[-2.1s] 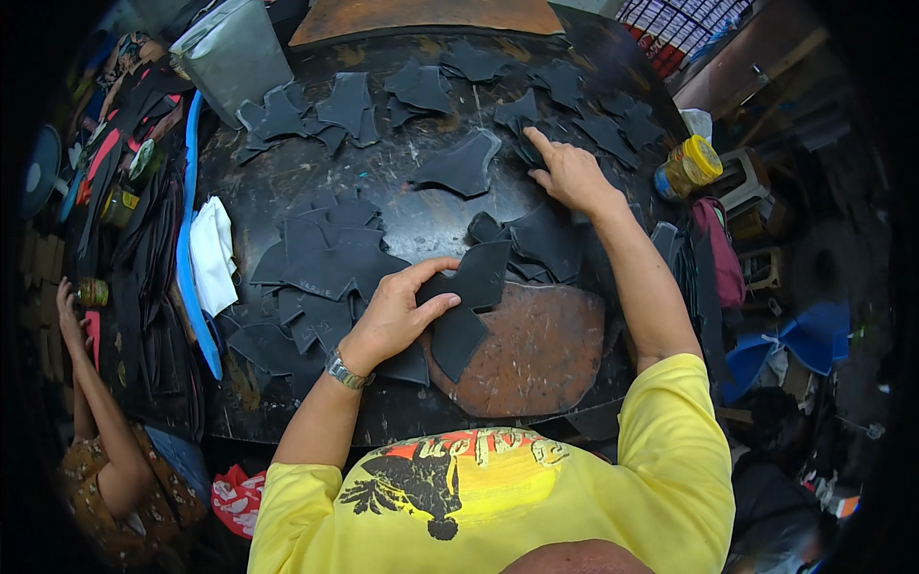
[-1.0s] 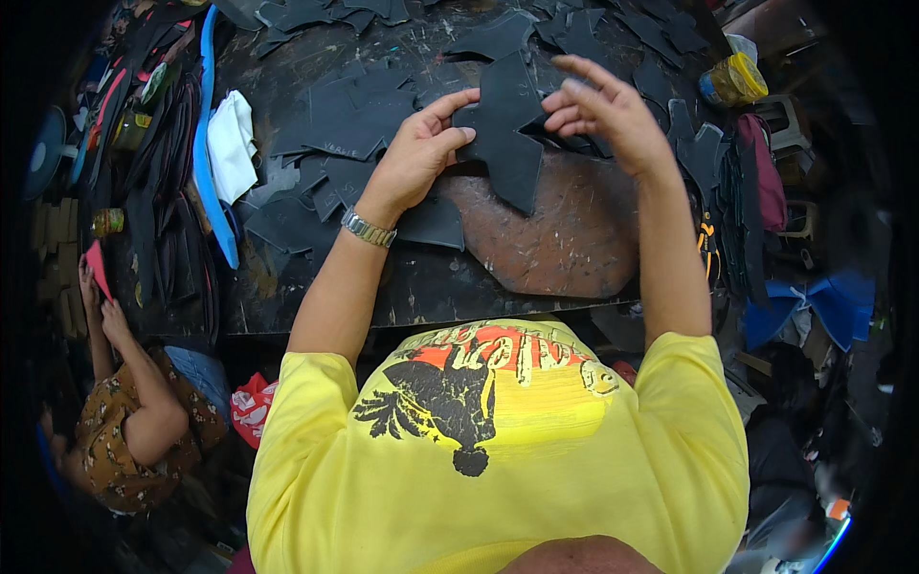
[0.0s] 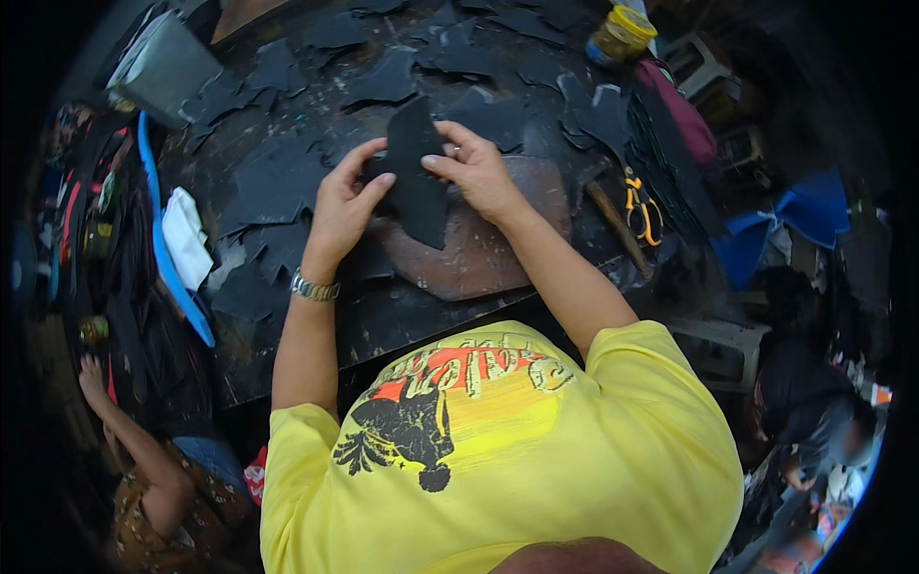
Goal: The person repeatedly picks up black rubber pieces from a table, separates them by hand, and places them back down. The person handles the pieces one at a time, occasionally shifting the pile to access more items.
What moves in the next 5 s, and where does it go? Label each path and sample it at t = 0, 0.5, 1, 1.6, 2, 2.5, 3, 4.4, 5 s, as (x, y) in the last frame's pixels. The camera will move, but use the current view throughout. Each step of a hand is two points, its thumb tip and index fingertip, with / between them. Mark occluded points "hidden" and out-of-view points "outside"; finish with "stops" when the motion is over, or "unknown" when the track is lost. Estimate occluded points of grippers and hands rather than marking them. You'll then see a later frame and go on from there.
wing-shaped black rubber piece: (414, 172) (393, 213) (388, 220) (378, 233) (383, 230) (423, 219) (420, 211) (439, 219) (439, 219)
left hand: (390, 178)/(386, 142) (278, 161)/(274, 137) (455, 407)/(571, 314) (719, 451)/(751, 393) (724, 470)/(759, 405) (383, 567)/(549, 482) (446, 304)/(449, 287) (420, 301)/(424, 289) (422, 299)/(425, 287)
right hand: (424, 160)/(419, 130) (402, 196)/(389, 173) (395, 204)/(384, 180) (388, 221)/(374, 190) (393, 215)/(382, 184) (441, 197)/(441, 182) (435, 199)/(439, 175) (539, 17)/(560, 13) (520, 35)/(536, 3)

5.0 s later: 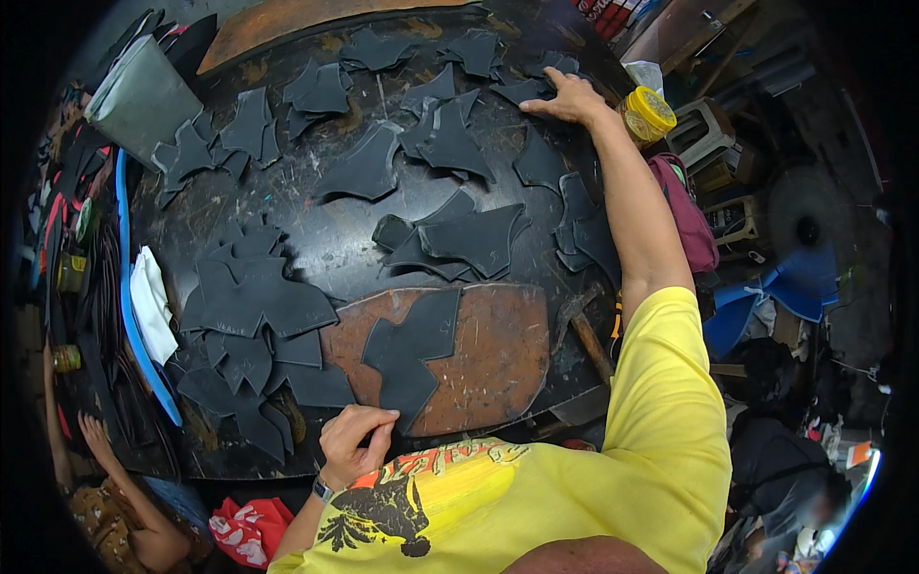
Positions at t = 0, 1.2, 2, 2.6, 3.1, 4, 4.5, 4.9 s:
stack of teal-backed black pieces: (554, 67) (554, 67) (561, 69) (580, 64) (509, 326) (466, 385) (453, 387) (444, 371)
left hand: (387, 421)/(390, 413) (388, 416)/(392, 408) (390, 415)/(394, 406) (387, 417)/(390, 409) (346, 385)/(349, 355) (320, 361)/(309, 311) (321, 364)/(324, 329) (286, 329)/(284, 295)
right hand: (525, 109)/(548, 70) (516, 91)/(535, 45) (540, 66)/(542, 62) (612, 66)/(601, 39) (578, 239)/(578, 195) (525, 318)/(529, 280) (511, 324)/(513, 282) (503, 318)/(508, 274)

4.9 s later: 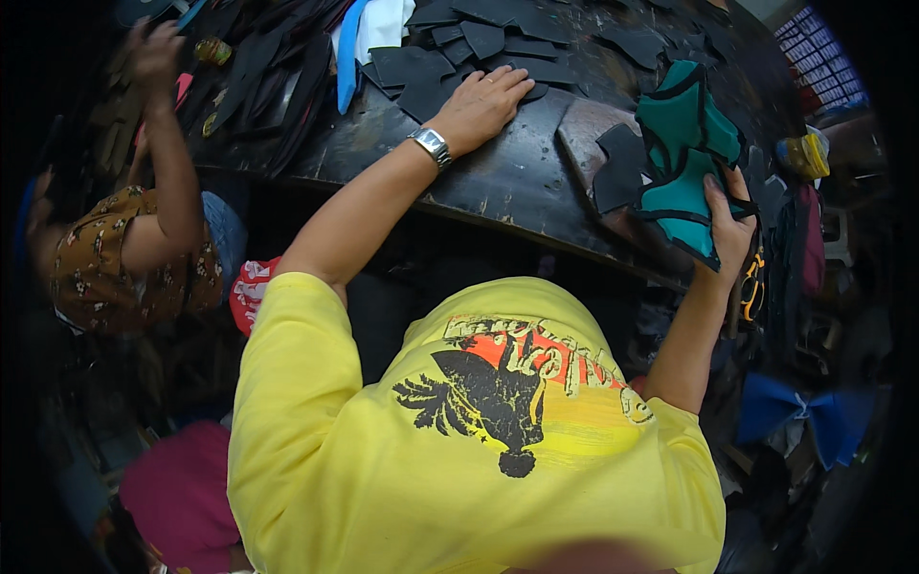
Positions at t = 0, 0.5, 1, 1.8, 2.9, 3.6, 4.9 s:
stack of teal-backed black pieces: (688, 158) (576, 88) (485, 117) (479, 111) stops
black rubber piece with gray edge: hidden hidden hidden (520, 109) (562, 156) (601, 160) (666, 195)
curved black rubber piece: hidden hidden hidden hidden (490, 195) (479, 156) (529, 174)
left hand: (510, 105)/(530, 80) (497, 121)/(518, 103) (475, 121)/(478, 109) (473, 167)/(473, 137) (474, 190)/(478, 181) (461, 151)/(471, 143) (506, 171)/(511, 154)
right hand: (709, 179)/(719, 157) (617, 134)/(587, 81) (508, 211)/(514, 103) (575, 149)/(560, 121) (640, 164)/(645, 128) (632, 128)/(639, 127) (681, 181)/(687, 155)

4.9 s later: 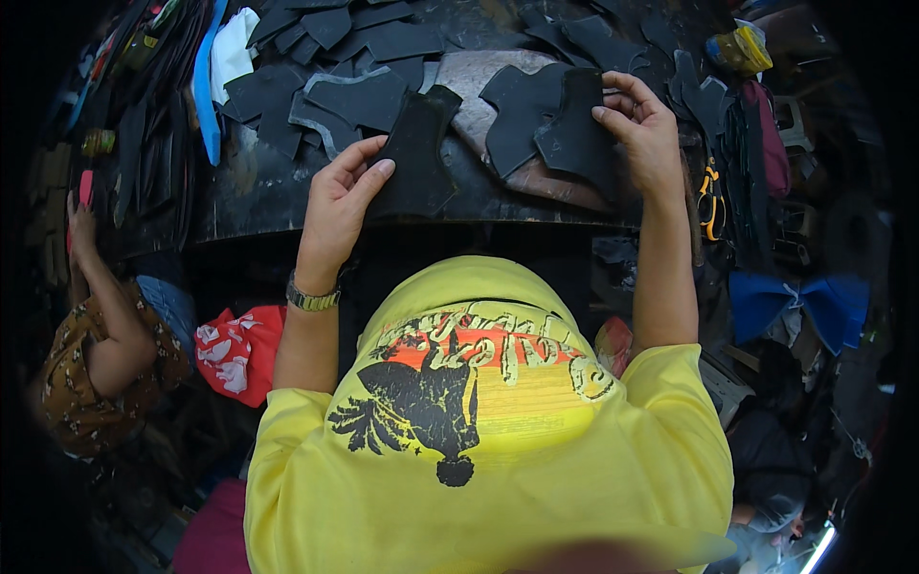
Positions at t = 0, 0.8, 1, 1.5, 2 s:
black rubber piece with gray edge: (579, 135) (588, 123) (569, 90) (453, 39) (440, 40)
curved black rubber piece: (416, 156) (401, 159) (390, 161) (390, 143) (390, 141)
left hand: (388, 164)/(391, 141) (376, 165)/(370, 142) (362, 165)/(357, 141) (359, 144)/(361, 122) (357, 149)/(355, 126)
right hand: (597, 111)/(597, 78) (605, 102)/(617, 70) (590, 73)/(601, 40) (479, 21)/outside (500, 38)/(493, 3)

